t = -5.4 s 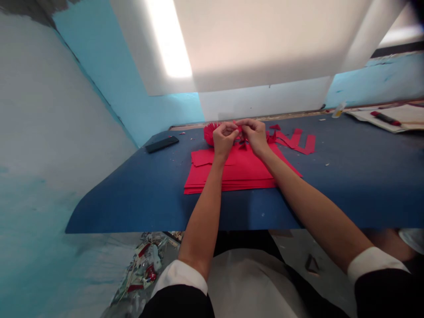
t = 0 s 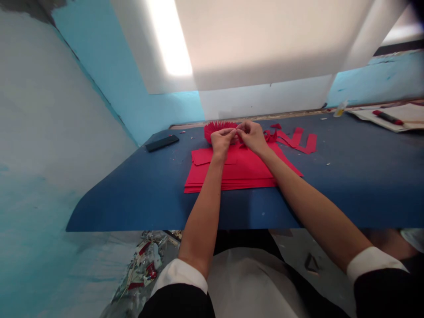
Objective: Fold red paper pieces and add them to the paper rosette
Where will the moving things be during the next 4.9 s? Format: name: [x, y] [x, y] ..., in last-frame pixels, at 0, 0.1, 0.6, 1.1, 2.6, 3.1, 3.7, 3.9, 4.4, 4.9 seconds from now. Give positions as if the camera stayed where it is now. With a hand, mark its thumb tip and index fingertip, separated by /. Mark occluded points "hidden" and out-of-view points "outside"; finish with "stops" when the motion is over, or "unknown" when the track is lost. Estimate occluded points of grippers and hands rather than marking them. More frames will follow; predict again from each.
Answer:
right hand: [235, 131]/[237, 131] [237, 131]/[237, 130] [236, 131]/[236, 130] [237, 129]/[239, 127] [238, 126]/[243, 130] [239, 125]/[243, 130] [242, 125]/[245, 130] [241, 122]/[244, 129] [237, 123]/[241, 128] [237, 122]/[246, 134]

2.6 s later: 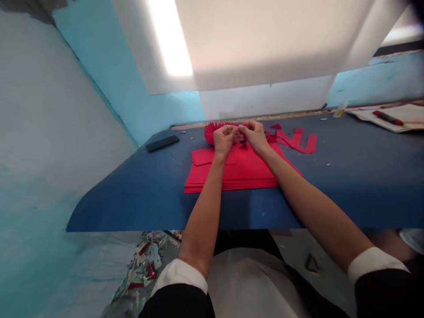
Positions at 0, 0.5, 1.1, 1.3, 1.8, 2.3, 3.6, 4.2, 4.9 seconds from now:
left hand: [243, 122]/[237, 130] [245, 123]/[239, 131] [246, 125]/[241, 131] [246, 123]/[241, 131] [240, 125]/[237, 126] [238, 132]/[237, 129] [241, 130]/[236, 132] [246, 119]/[237, 134] [244, 120]/[238, 135]
right hand: [238, 126]/[243, 130] [239, 126]/[243, 130] [242, 125]/[245, 130] [241, 122]/[245, 129] [237, 123]/[241, 128] [237, 122]/[246, 134] [234, 124]/[243, 136] [237, 118]/[243, 134] [241, 117]/[246, 133]

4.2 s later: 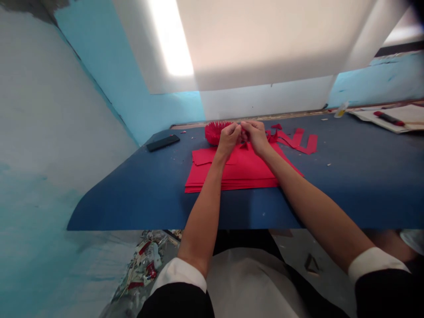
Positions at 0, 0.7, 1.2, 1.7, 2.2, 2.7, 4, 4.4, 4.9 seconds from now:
left hand: [246, 119]/[238, 134] [245, 120]/[238, 135] [245, 119]/[238, 134] [238, 115]/[235, 128] [235, 120]/[235, 123] [237, 119]/[235, 120] [236, 119]/[233, 119] [237, 118]/[232, 117] [238, 125]/[241, 125]

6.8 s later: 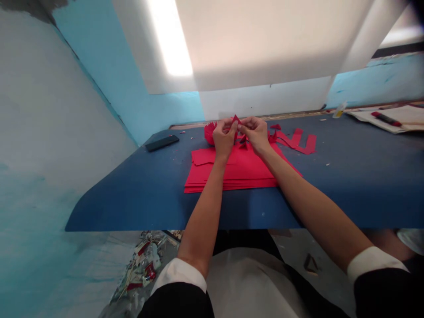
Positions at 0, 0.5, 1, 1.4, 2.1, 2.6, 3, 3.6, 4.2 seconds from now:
small folded red paper piece: [236, 121] [234, 123] [234, 124] [233, 124] [235, 125] [238, 125] [242, 129] stops
left hand: [238, 119]/[234, 123] [235, 119]/[237, 123] [234, 120]/[232, 119] [233, 117]/[231, 118] [234, 120]/[231, 119] [237, 120]/[233, 124] [245, 129]/[238, 133] [245, 128]/[237, 132] [246, 123]/[240, 134]
right hand: [232, 123]/[241, 125] [232, 123]/[241, 127] [230, 127]/[238, 129] [229, 131]/[235, 132] [233, 123]/[244, 122] [238, 118]/[245, 121] [240, 120]/[245, 125] stops

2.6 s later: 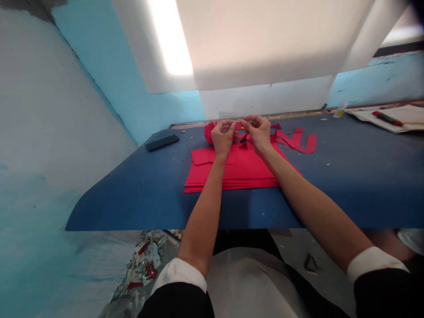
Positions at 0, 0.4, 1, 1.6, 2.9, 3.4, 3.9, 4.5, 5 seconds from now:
small folded red paper piece: [238, 125] [243, 129] [242, 129] [241, 129] [238, 126] [241, 136] [244, 140] hidden hidden
red paper rectangle: [205, 155] [205, 155] [205, 155] [205, 155] [205, 155] [205, 155] [212, 154] [221, 135] [218, 132]
left hand: [237, 119]/[233, 123] [245, 129]/[238, 132] [246, 127]/[237, 131] [246, 123]/[240, 134] [233, 129]/[235, 129] [224, 141]/[230, 141] [214, 163]/[229, 153] [221, 136]/[218, 133] [213, 136]/[216, 125]
right hand: [238, 118]/[245, 120] [240, 119]/[245, 125] [239, 118]/[245, 123] [239, 119]/[246, 125] [239, 123]/[242, 132] [244, 136]/[248, 141] [242, 137]/[246, 142] [232, 130]/[235, 131] [227, 134]/[223, 132]

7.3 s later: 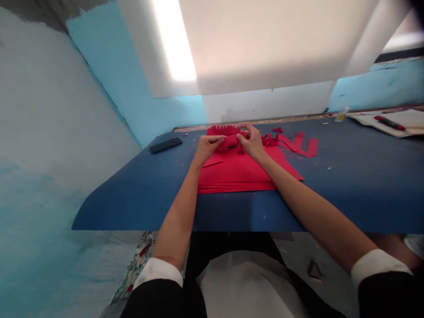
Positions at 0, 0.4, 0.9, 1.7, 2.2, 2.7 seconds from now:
right hand: [236, 136]/[231, 133] [234, 138]/[230, 137] [227, 145]/[224, 138] [233, 132]/[237, 137] [232, 132]/[236, 137] [229, 132]/[235, 136]

